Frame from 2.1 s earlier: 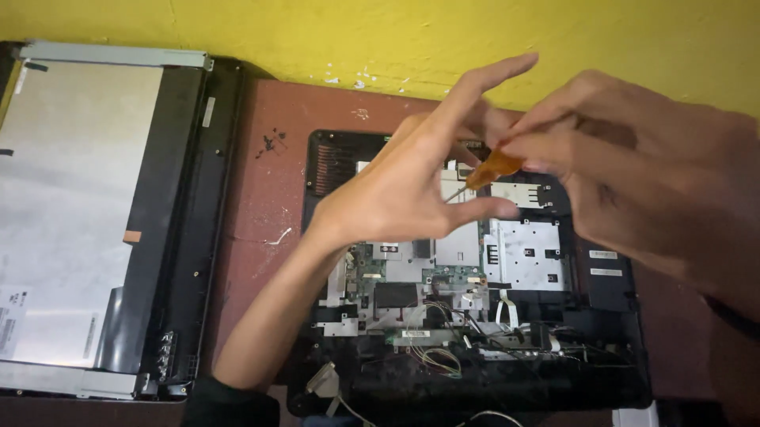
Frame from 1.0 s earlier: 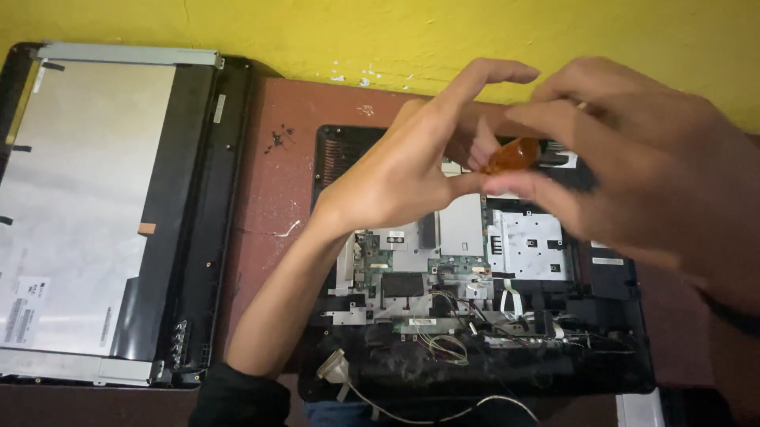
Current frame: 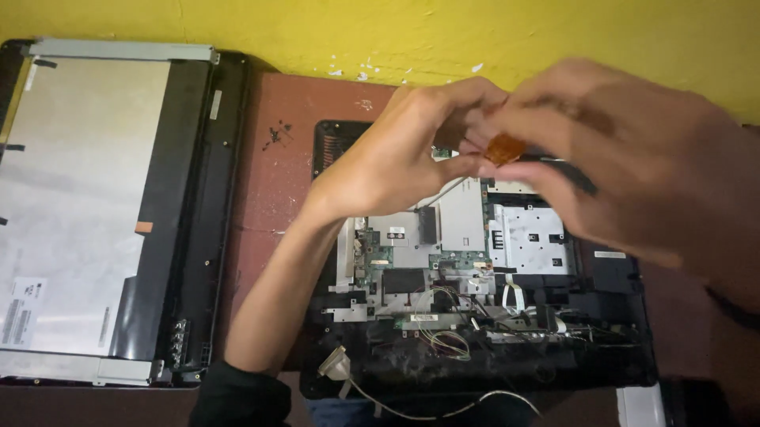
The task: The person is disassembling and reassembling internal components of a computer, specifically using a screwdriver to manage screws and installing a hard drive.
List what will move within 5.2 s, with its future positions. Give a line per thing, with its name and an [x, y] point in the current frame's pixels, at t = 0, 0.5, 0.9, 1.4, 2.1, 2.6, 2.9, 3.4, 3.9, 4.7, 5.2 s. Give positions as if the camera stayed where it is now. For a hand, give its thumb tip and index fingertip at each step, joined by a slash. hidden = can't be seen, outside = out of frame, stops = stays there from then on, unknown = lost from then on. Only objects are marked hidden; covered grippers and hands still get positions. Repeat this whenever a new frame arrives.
orange-handled screwdriver: [500, 152] [502, 154] [528, 139] [536, 149] [546, 146] [526, 144] [551, 183] [719, 244] [691, 255] stops
left hand: [501, 171]/[522, 114] [504, 175]/[534, 95] [505, 176]/[525, 82] [515, 180]/[534, 78] [498, 175]/[533, 88] [507, 191]/[535, 81] [497, 200]/[554, 87] [495, 214]/[517, 151] [483, 221]/[480, 208] [483, 217]/[484, 209] [583, 253]/[586, 243]
right hand: [504, 174]/[500, 124] [536, 144]/[499, 138] [506, 159]/[536, 128] [471, 168]/[532, 139] [475, 147]/[496, 116] [497, 153]/[540, 140] [488, 199]/[521, 154] [691, 252]/[696, 251] [736, 230]/[738, 220] [707, 204]/[712, 191] [631, 239]/[647, 249]

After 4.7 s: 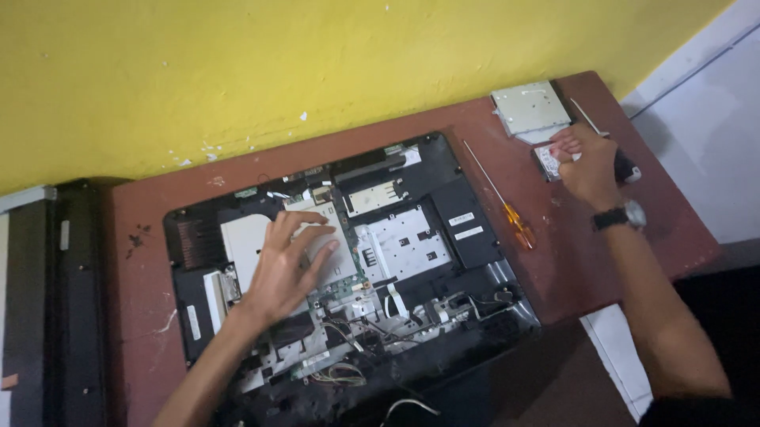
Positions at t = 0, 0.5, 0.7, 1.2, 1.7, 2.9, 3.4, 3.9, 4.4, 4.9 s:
hard drive with white label: [553, 163] [553, 163] [553, 163] [553, 163] [562, 162] [391, 180] [372, 185] [371, 190] [377, 188] [379, 190]
left hand: [337, 247]/[338, 238] [412, 249]/[417, 238] [410, 253]/[413, 240] [408, 254]/[411, 250] [324, 225]/[323, 225] [324, 219]/[321, 216] stops
right hand: [552, 156]/[548, 145] [408, 231]/[419, 235] [407, 238]/[421, 244] [410, 256]/[427, 253] [584, 187]/[554, 146] [403, 205]/[388, 181] [385, 210]/[368, 189] [370, 206]/[356, 200] [395, 178]/[410, 163] [395, 178]/[398, 164]

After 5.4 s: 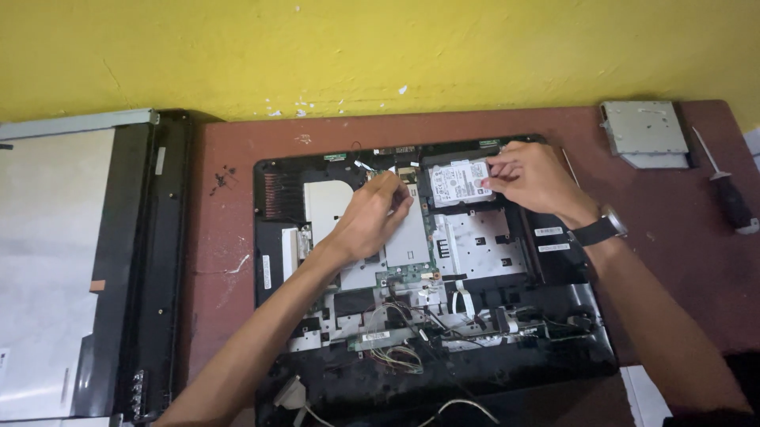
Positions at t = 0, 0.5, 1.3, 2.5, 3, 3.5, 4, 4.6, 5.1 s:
orange-handled screwdriver: [572, 173] [572, 173] [572, 173] [572, 173] [572, 173] [593, 194] [610, 210] [645, 205] [623, 204]
hard drive with white label: [461, 181] [460, 182] [462, 179] [460, 182] [459, 186] [485, 185] stops
left hand: [408, 201]/[406, 200] [410, 202]/[408, 200] [410, 204]/[407, 202] [408, 200]/[405, 201] [406, 205]/[403, 203] [420, 200]/[418, 197] [464, 193]/[455, 198] [474, 181]/[469, 181] [473, 188]/[469, 182]
right hand: [484, 187]/[485, 163] [472, 176]/[485, 162] [481, 167]/[494, 156] [482, 183]/[482, 162] [477, 187]/[487, 169] [503, 180]/[513, 163] [586, 229]/[597, 204] [626, 221]/[617, 213] [608, 223]/[595, 213]

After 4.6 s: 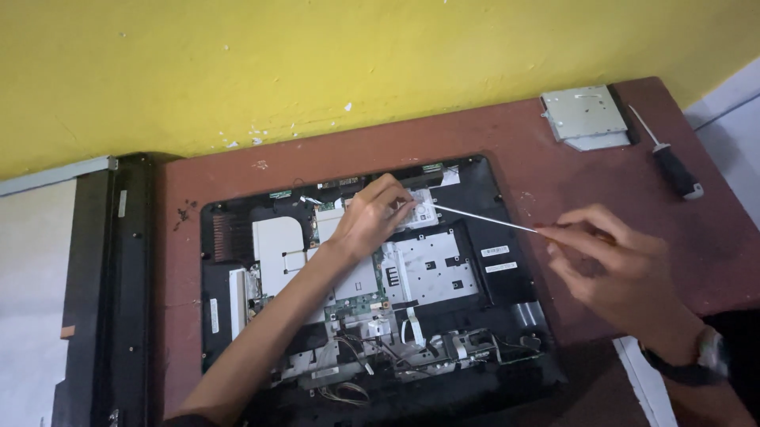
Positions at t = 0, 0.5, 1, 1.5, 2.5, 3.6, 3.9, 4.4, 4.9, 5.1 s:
orange-handled screwdriver: [544, 234] [511, 230] [519, 236] [510, 234] [498, 215] [429, 105] [424, 108] [420, 110] [421, 103] [429, 103]
left hand: [416, 203]/[412, 202] [418, 208]/[414, 203] [417, 204]/[413, 204] [411, 202]/[407, 210] [420, 208]/[416, 187] [444, 201]/[449, 195] [444, 199]/[448, 200] [443, 201]/[448, 200] [440, 198]/[448, 188] [447, 200]/[450, 191]
right hand: [553, 239]/[541, 232] [538, 241]/[524, 232] [538, 246]/[525, 229] [530, 249]/[519, 230] [512, 236]/[553, 213] [469, 147]/[488, 83] [468, 149]/[487, 84] [465, 149]/[482, 86] [465, 127]/[476, 86] [474, 120]/[470, 88]

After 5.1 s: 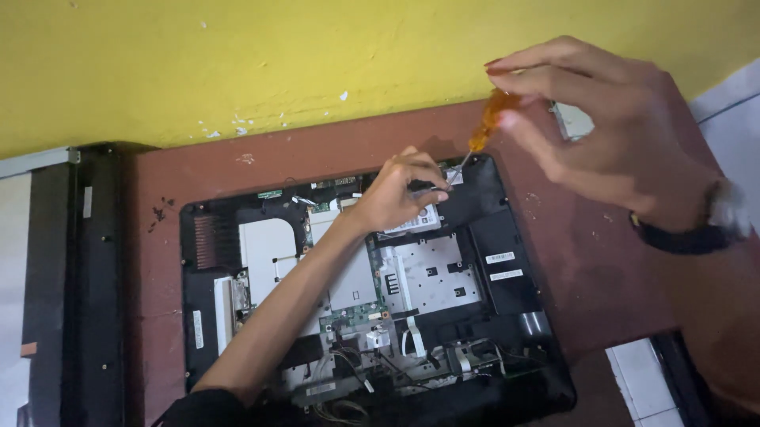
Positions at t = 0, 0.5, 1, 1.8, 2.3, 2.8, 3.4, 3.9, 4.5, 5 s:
orange-handled screwdriver: [487, 125] [487, 138] [487, 129] [491, 134] [493, 139] [496, 143] [495, 144] [491, 142] [495, 151] [490, 139]
right hand: [492, 119]/[491, 84] [492, 122]/[497, 105] [502, 126]/[502, 96] [496, 117]/[519, 100] [499, 120]/[537, 115] [510, 109]/[535, 112] [509, 122]/[540, 113] [528, 109]/[531, 108] [489, 112]/[560, 144] [510, 119]/[516, 116]

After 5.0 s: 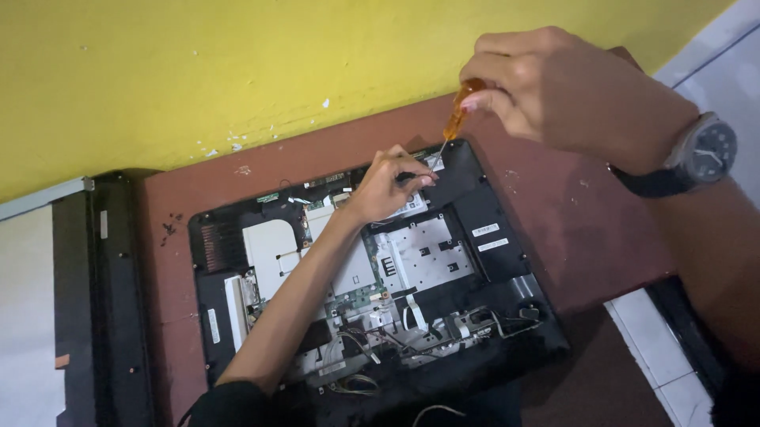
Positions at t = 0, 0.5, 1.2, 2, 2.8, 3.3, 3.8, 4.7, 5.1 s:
orange-handled screwdriver: [457, 120] [459, 121] [453, 124] [455, 119] [462, 126] [462, 117] [461, 130] [466, 133] [576, 123]
left hand: [434, 185]/[438, 179] [435, 182]/[437, 177] [435, 182]/[438, 181] [435, 184]/[436, 180] [437, 186]/[438, 183] [436, 185]/[438, 185] [435, 185]/[437, 182] [425, 182]/[434, 180] [389, 189]/[407, 189]
right hand: [471, 100]/[477, 96] [435, 98]/[516, 101] [441, 114]/[460, 95] [471, 97]/[464, 92] [469, 95]/[506, 84] [484, 97]/[469, 90] [453, 111]/[522, 111] [461, 135]/[461, 129] [579, 131]/[596, 133]

